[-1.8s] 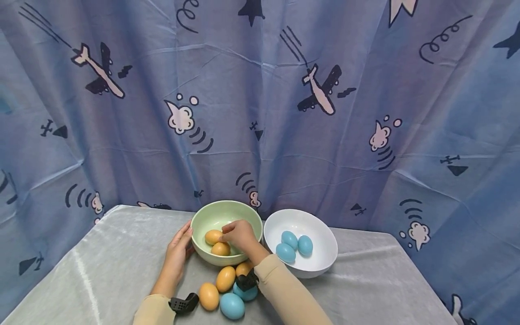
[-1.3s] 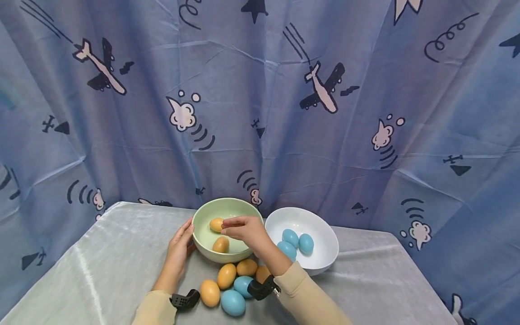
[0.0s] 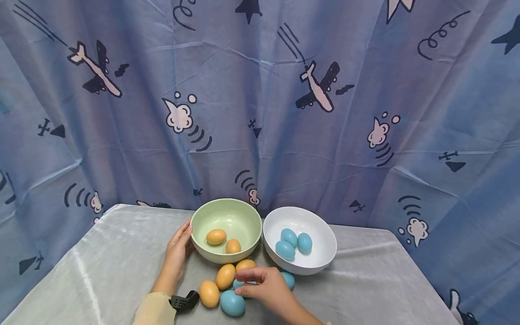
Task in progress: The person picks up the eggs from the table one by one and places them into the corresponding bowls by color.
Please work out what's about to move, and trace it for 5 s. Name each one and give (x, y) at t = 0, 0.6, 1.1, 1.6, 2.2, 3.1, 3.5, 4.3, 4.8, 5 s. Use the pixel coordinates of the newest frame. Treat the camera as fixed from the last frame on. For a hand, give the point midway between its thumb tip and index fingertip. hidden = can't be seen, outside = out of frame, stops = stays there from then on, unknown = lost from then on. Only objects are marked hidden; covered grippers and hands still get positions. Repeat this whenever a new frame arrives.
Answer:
blue egg: (232, 303) (232, 303) (232, 303) (230, 304) (227, 310) (238, 294) (245, 286) (259, 270) (265, 264) (271, 258)
right hand: (244, 282) (244, 292) (240, 297) (236, 303) (232, 309) (244, 293) (251, 285) (266, 268) (272, 260) (277, 255)

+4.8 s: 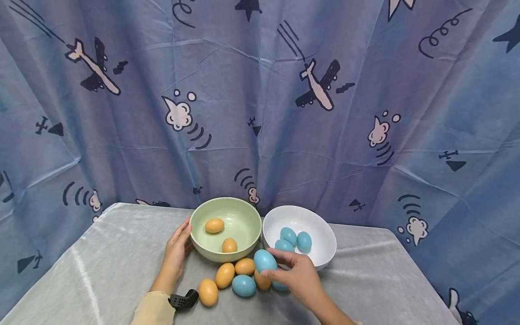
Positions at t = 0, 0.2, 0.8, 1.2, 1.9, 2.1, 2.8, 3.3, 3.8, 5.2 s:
blue egg: (265, 263) (270, 257) (283, 234) (281, 226) (277, 223) (276, 224) (275, 229) (275, 233) (274, 238) (282, 243)
right hand: (272, 259) (276, 254) (291, 229) (290, 223) (285, 221) (285, 222) (284, 226) (282, 230) (283, 232) (276, 247)

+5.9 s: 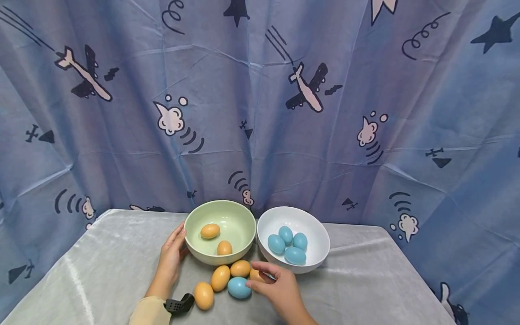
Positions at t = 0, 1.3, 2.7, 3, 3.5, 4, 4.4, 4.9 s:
blue egg: (239, 288) (239, 287) (235, 292) (238, 286) (248, 267) (267, 247) (275, 241) (280, 243)
right hand: (258, 271) (247, 282) (241, 289) (245, 285) (255, 265) (274, 245) (282, 238) (287, 238)

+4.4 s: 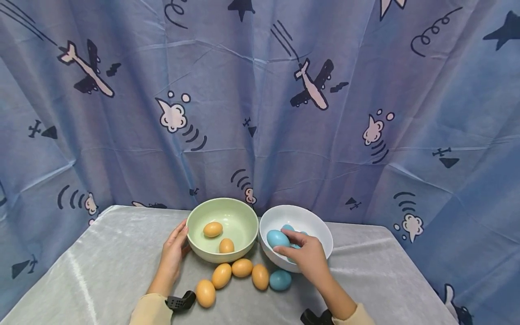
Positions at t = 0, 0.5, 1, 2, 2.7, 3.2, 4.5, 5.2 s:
blue egg: (278, 240) (282, 242) (283, 246) (281, 249) (282, 251) stops
right hand: (285, 238) (290, 238) (289, 244) (288, 249) (272, 246) (241, 267) (210, 292) (208, 293)

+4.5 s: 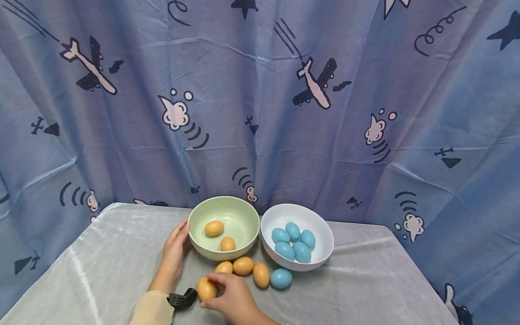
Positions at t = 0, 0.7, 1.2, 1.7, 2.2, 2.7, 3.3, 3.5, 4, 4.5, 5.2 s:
yellow egg: (207, 290) (206, 289) (207, 289) (210, 266) (213, 236) (212, 233) (213, 236) (213, 237) (212, 238) stops
right hand: (212, 290) (209, 291) (211, 288) (215, 265) (219, 234) (217, 232) (217, 235) (218, 235) (218, 237) (220, 238) (234, 229)

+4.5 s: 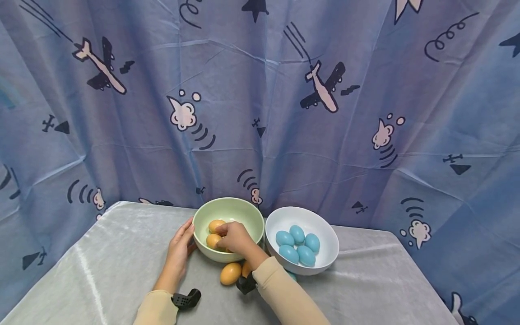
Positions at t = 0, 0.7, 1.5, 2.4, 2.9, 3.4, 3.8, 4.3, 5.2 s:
yellow egg: (266, 278) (266, 278) (266, 278) (266, 277) (263, 279) (261, 273) (257, 258) (247, 237) (234, 227)
right hand: (224, 239) (239, 230) (264, 260) (270, 276) (270, 278) (266, 273) (261, 257) (253, 236) (240, 225)

